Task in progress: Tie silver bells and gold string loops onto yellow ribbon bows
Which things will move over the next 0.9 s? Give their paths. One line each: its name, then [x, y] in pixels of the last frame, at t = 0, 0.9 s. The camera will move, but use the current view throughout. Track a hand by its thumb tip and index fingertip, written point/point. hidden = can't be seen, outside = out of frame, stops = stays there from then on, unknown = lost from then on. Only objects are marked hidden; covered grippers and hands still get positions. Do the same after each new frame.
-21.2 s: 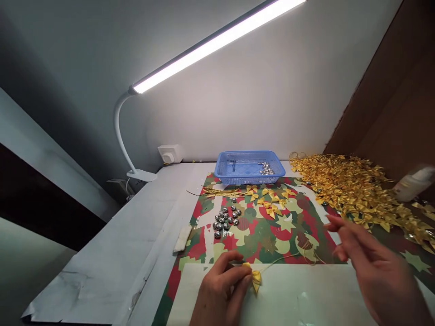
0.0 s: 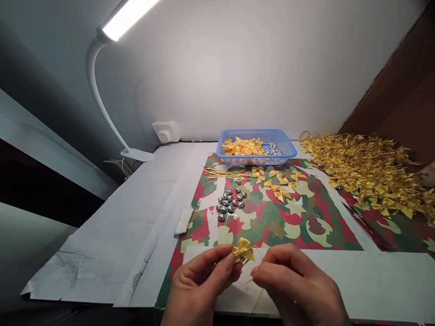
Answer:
gold string: [256, 297] [249, 263]
right hand: [265, 277]/[256, 287] [260, 267]/[249, 272]

